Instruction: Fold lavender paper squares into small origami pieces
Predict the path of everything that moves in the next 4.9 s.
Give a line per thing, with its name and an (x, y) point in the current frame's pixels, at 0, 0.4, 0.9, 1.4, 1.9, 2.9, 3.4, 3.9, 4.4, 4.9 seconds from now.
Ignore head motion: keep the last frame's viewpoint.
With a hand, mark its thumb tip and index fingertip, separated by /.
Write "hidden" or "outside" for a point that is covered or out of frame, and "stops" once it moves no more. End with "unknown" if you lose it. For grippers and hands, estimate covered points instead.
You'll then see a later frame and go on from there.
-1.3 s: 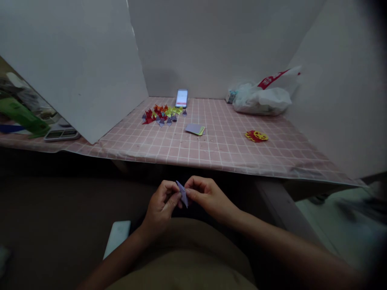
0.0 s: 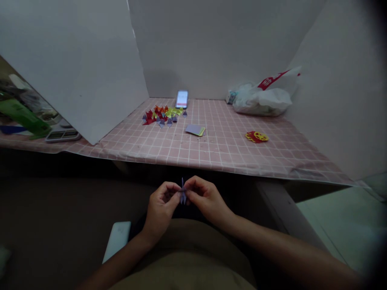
left hand: (182, 193)/(180, 191) (179, 188)/(177, 186) (180, 191)/(176, 187) (183, 192)/(181, 193) (179, 191)/(181, 193) (182, 193)/(182, 190) (181, 192)/(181, 196) (181, 189)/(181, 189) (185, 192)/(183, 198) (181, 189)/(180, 194)
right hand: (185, 192)/(185, 192) (187, 193)/(185, 199) (183, 191)/(186, 195) (184, 189)/(188, 195) (184, 191)/(184, 195) (186, 186)/(190, 189) (184, 187)/(188, 192) (187, 183)/(190, 189) (182, 189)/(187, 195) (180, 193)/(184, 198)

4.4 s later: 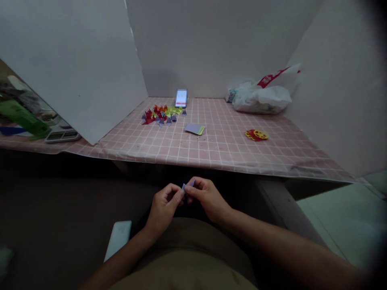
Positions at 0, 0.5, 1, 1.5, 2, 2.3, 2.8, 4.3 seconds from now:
left hand: (184, 191)/(183, 197) (181, 188)/(180, 193) (177, 184)/(178, 194) (182, 191)/(182, 191) (182, 191)/(182, 188) (181, 192)/(181, 191) (181, 188)/(180, 189) (185, 189)/(182, 189)

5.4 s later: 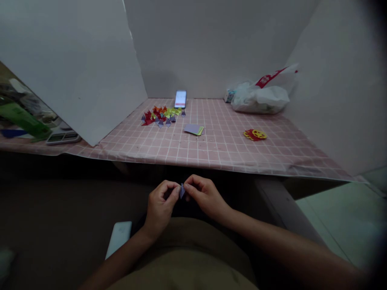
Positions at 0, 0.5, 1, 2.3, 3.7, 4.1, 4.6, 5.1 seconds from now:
left hand: (179, 187)/(181, 190) (179, 187)/(180, 189) (181, 189)/(180, 189) (178, 189)/(178, 190) (177, 189)/(174, 184) (183, 194)/(181, 187) (182, 190)/(182, 196) (179, 189)/(179, 196)
right hand: (184, 185)/(186, 192) (182, 189)/(184, 192) (182, 188)/(186, 192) (184, 185)/(189, 187) (186, 187)/(191, 186) (187, 186)/(192, 187) (186, 187)/(190, 189) (184, 185)/(186, 195)

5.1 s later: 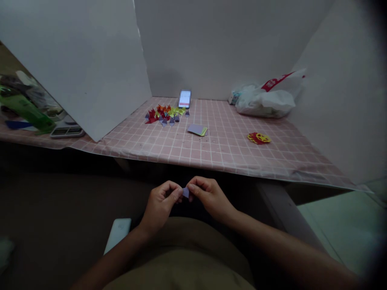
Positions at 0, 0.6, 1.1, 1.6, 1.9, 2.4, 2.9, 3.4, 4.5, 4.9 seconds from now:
right hand: (187, 185)/(188, 195) (188, 185)/(189, 194) (185, 188)/(187, 192) (186, 190)/(186, 186) (187, 190)/(186, 191) (188, 189)/(186, 192) (188, 190)/(188, 193) (190, 191)/(190, 196) (185, 195)/(187, 201) (186, 193)/(191, 202)

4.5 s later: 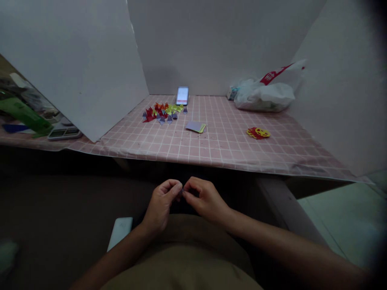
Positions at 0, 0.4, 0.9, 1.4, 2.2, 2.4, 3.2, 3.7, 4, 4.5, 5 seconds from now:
folded lavender paper: (182, 193) (181, 190) (180, 188) (183, 190) (184, 190) (184, 190) (183, 187) stops
right hand: (184, 193)/(186, 199) (185, 191)/(190, 199) (187, 185)/(185, 187) (187, 186)/(185, 190) (189, 186)/(187, 191) (189, 186)/(187, 190) (186, 187)/(185, 190) (188, 187)/(189, 194) stops

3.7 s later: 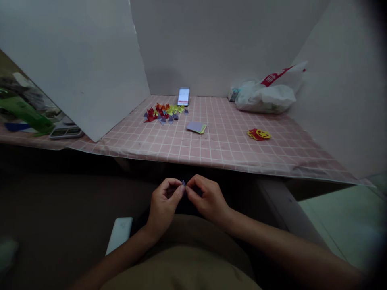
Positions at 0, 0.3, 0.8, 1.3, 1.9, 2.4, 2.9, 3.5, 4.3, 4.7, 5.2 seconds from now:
folded lavender paper: (184, 184) (184, 186) (184, 186) (183, 187) (184, 193) (184, 189) (184, 190) (183, 188) (182, 186) (182, 189) (183, 185)

